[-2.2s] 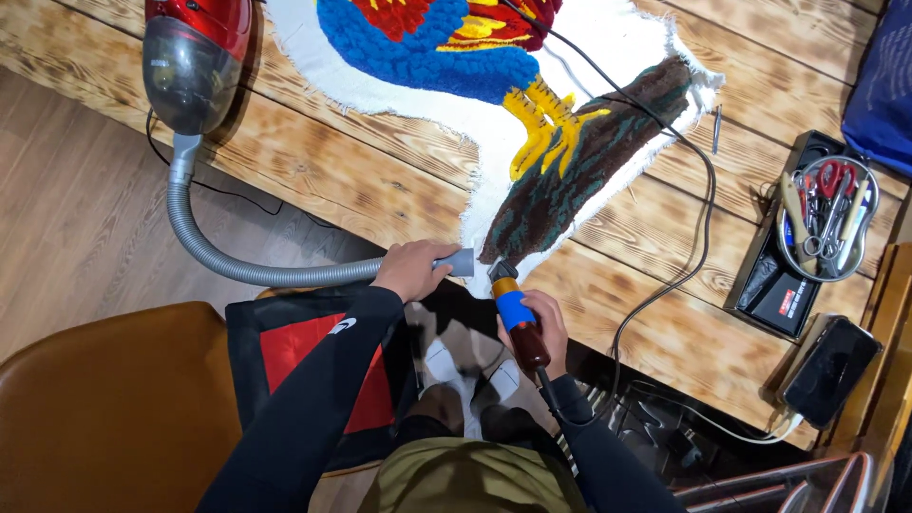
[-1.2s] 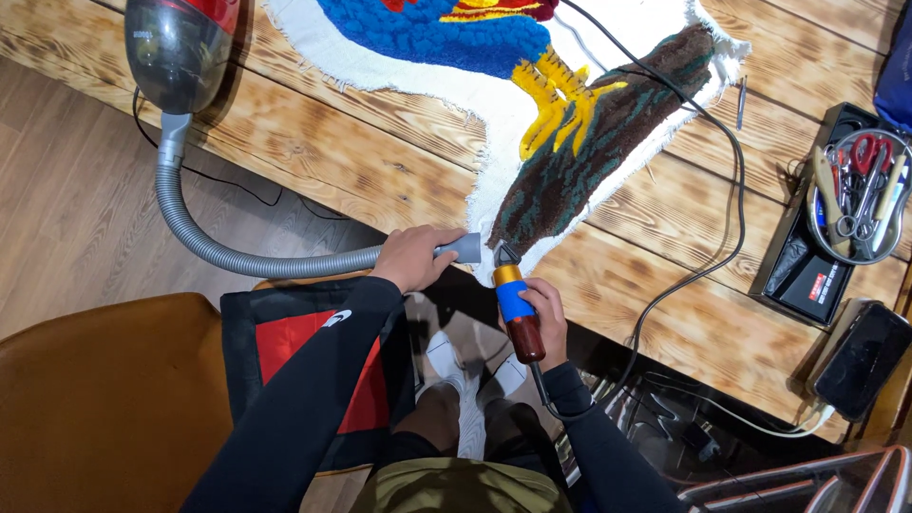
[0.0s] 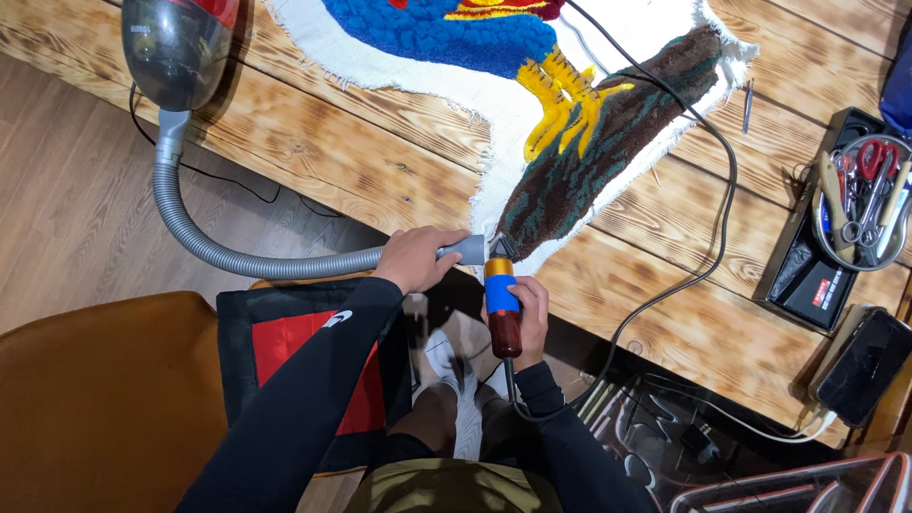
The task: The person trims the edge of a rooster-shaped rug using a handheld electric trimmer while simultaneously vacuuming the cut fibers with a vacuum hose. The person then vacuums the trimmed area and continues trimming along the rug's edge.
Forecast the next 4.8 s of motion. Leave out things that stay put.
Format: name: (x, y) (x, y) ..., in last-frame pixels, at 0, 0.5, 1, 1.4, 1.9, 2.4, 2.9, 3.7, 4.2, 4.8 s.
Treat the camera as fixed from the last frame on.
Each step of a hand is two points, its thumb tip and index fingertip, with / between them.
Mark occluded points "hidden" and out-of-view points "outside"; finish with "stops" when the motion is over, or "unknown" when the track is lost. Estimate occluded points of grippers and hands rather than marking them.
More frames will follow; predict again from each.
red and gold electric trimmer with blue tape: (502, 295) (569, 200) (567, 158) (558, 137) (511, 139) (495, 150) (489, 159) (478, 174) (475, 186) (472, 186)
gray ribbed vacuum hose: (258, 266) (267, 279) (288, 270) (298, 274) (298, 277) (294, 278) (292, 280) stops
left hand: (457, 258)/(467, 234) (452, 262)/(457, 234) (499, 253)/(502, 223) (499, 261)/(501, 233) (493, 260)/(487, 234) (490, 261)/(484, 236) (489, 263)/(483, 239) stops
right hand: (485, 301)/(513, 285) (545, 209)/(574, 185) (554, 162)/(558, 159) (556, 137)/(556, 130) (502, 154)/(508, 128) (490, 168)/(493, 133) (486, 180)/(482, 148) (476, 194)/(470, 159) (473, 205)/(466, 174) (473, 206)/(460, 171)

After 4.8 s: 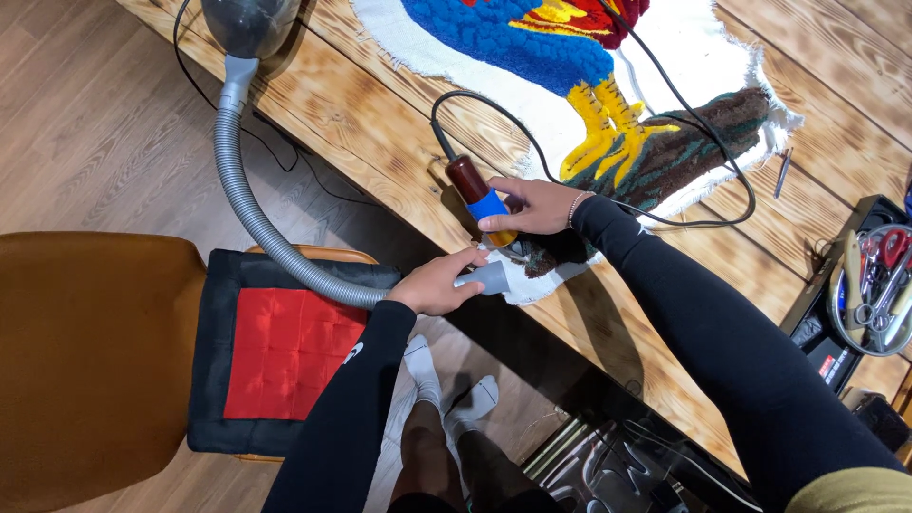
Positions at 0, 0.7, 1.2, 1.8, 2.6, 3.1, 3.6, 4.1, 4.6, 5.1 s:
red and gold electric trimmer with blue tape: (487, 208) (483, 213) (482, 223) (481, 221) (579, 163) (579, 223) (563, 224) (563, 218) (551, 225) (630, 257)
left hand: (480, 287)/(482, 264) (481, 286)/(482, 263) (483, 287)/(484, 263) (482, 288)/(485, 264) (470, 293)/(472, 268) (475, 273)/(478, 247) (498, 280)/(502, 255) stops
right hand: (484, 227)/(479, 191) (482, 233)/(470, 203) (482, 244)/(472, 218) (480, 243)/(470, 213) (563, 185)/(566, 152) (570, 233)/(584, 201) (548, 243)/(563, 212) (547, 235)/(563, 197) (533, 249)/(548, 212) (616, 262)/(646, 237)

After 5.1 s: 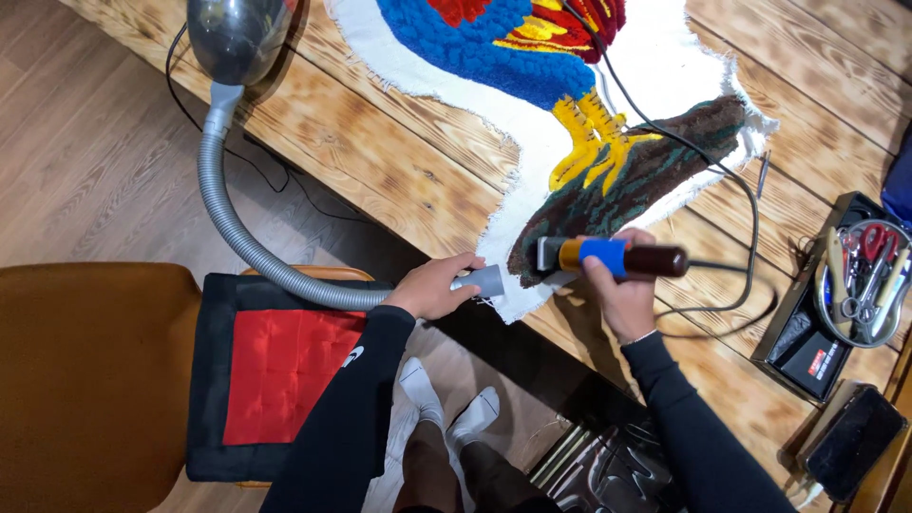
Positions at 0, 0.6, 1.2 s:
red and gold electric trimmer with blue tape: (603, 256) (572, 277) (558, 272)
right hand: (591, 262)/(617, 237) (554, 285)/(578, 260) (540, 284)/(560, 256)

